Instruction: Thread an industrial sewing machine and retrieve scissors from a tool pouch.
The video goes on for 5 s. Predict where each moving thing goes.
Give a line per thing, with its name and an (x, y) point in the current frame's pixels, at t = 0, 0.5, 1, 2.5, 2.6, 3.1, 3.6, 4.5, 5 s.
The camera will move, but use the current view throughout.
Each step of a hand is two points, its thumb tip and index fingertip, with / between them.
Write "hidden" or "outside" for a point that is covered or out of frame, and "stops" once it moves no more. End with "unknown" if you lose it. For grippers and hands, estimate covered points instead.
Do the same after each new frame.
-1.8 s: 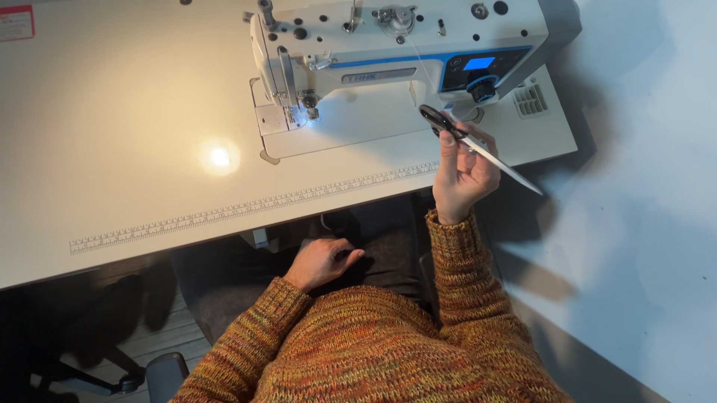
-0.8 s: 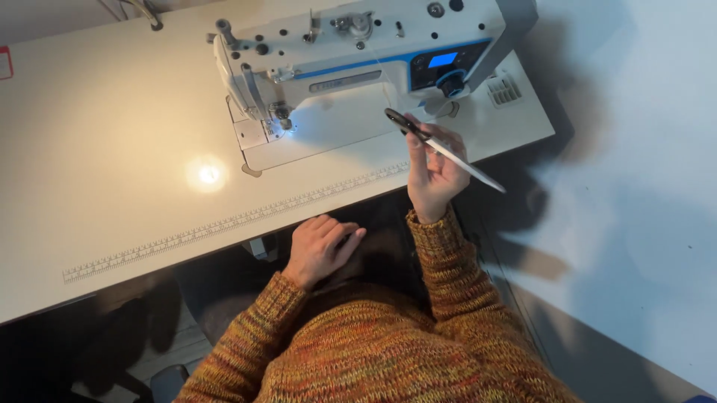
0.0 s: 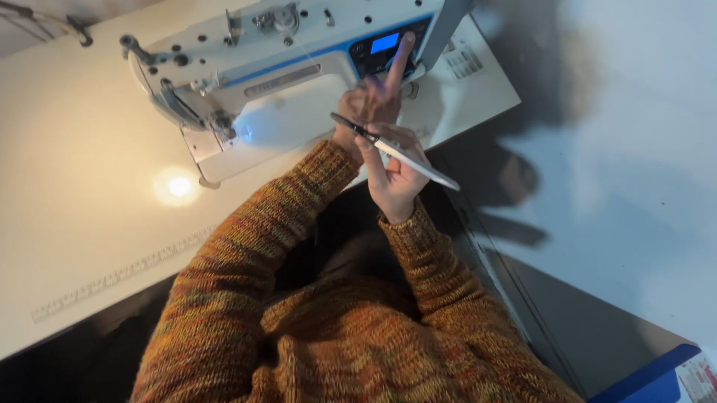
black-handled scissors: (383, 146) (390, 148) (387, 150) (395, 156) (395, 145) (398, 158) (397, 150) (399, 138) (402, 137)
thin pale sewing thread: hidden hidden hidden hidden hidden (339, 91) (335, 82) (332, 73) (332, 73)
left hand: (398, 89)/(403, 52) (409, 86)/(397, 50) (422, 103)/(399, 45) (247, 233)/(234, 224) (228, 228)/(215, 224) (236, 224)/(220, 229) (235, 224)/(222, 236) (230, 224)/(219, 239) (229, 224)/(220, 239)
right hand: (361, 142)/(372, 132) (369, 143)/(379, 134) (366, 147)/(376, 136) (371, 152)/(380, 138) (370, 151)/(378, 137) (373, 154)/(382, 142) (371, 148)/(382, 136) (374, 139)/(386, 126) (376, 139)/(390, 126)

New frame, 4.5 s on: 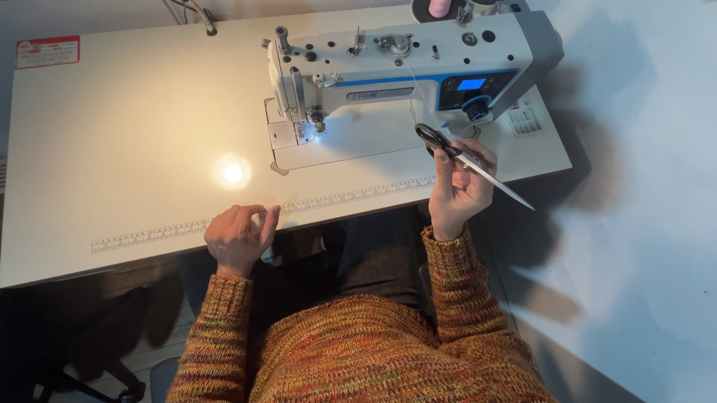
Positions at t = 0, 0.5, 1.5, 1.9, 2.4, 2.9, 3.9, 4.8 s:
black-handled scissors: (464, 159) (467, 158) (479, 160) (480, 164) (485, 169) (494, 170) stops
thin pale sewing thread: (418, 87) (418, 87) (424, 87) (427, 91) stops
right hand: (440, 154)/(453, 145) (442, 155)/(458, 146) (455, 157)/(469, 149) (454, 163)/(467, 153) (461, 169)/(473, 160) stops

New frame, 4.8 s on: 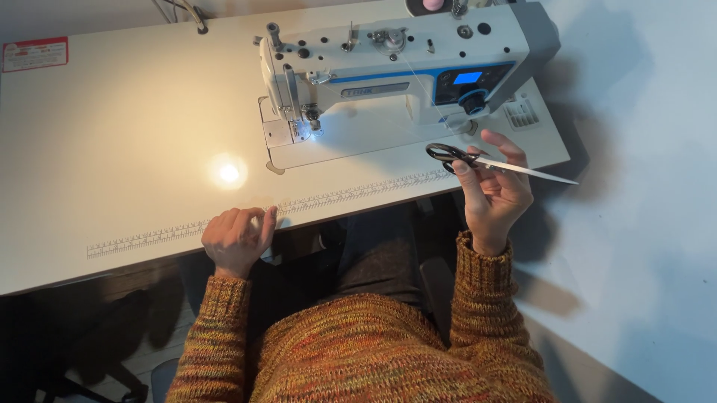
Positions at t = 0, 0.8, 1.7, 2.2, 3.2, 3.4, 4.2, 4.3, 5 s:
black-handled scissors: (485, 161) (468, 165) (456, 163) (462, 168) (466, 170) (468, 170) (460, 168) stops
thin pale sewing thread: (425, 90) (416, 91) hidden hidden (413, 96) (415, 95) (413, 97) stops
left hand: (273, 208)/(260, 221) (266, 212)/(255, 223) (260, 212)/(249, 223) (263, 217)/(251, 227) (266, 216)/(253, 225) (266, 214)/(253, 225) (273, 210)/(261, 214) (298, 203)/(286, 197) (383, 140)/(386, 131)
right hand: (459, 163)/(471, 153) (445, 167)/(453, 157) (438, 169)/(445, 156) (439, 172)/(446, 160) (443, 172)/(450, 163) (444, 173)/(452, 164) (437, 171)/(444, 160) stops

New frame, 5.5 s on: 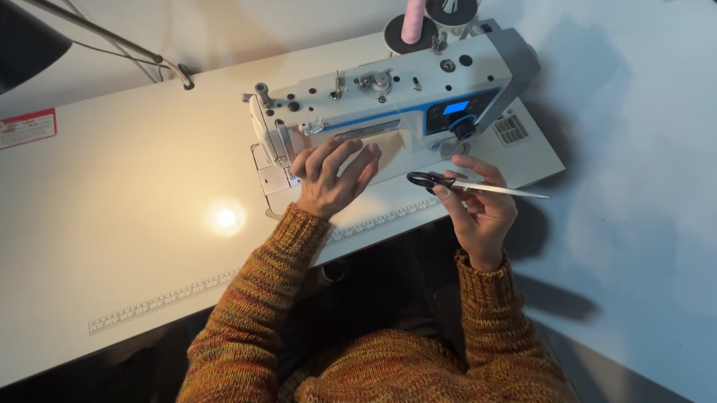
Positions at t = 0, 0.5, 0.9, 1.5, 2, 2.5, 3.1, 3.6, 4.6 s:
black-handled scissors: (463, 185) (469, 186) (469, 182) (457, 173) (474, 173) (474, 173) (483, 181) (489, 185) (479, 172)
left hand: (374, 156)/(373, 152) (365, 153)/(367, 149) (367, 163)/(365, 164) (381, 196)/(352, 194) (383, 200)/(355, 203) (348, 172)/(336, 185) (348, 158)/(336, 167) (352, 159)/(338, 165) (347, 155)/(332, 165)
right hand: (441, 188)/(448, 179) (445, 189)/(453, 181) (448, 186)/(453, 175) (436, 181)/(442, 172) (450, 178)/(458, 169) (451, 179)/(457, 173) (459, 187)/(467, 175) (463, 190)/(471, 180) (457, 179)/(463, 168)

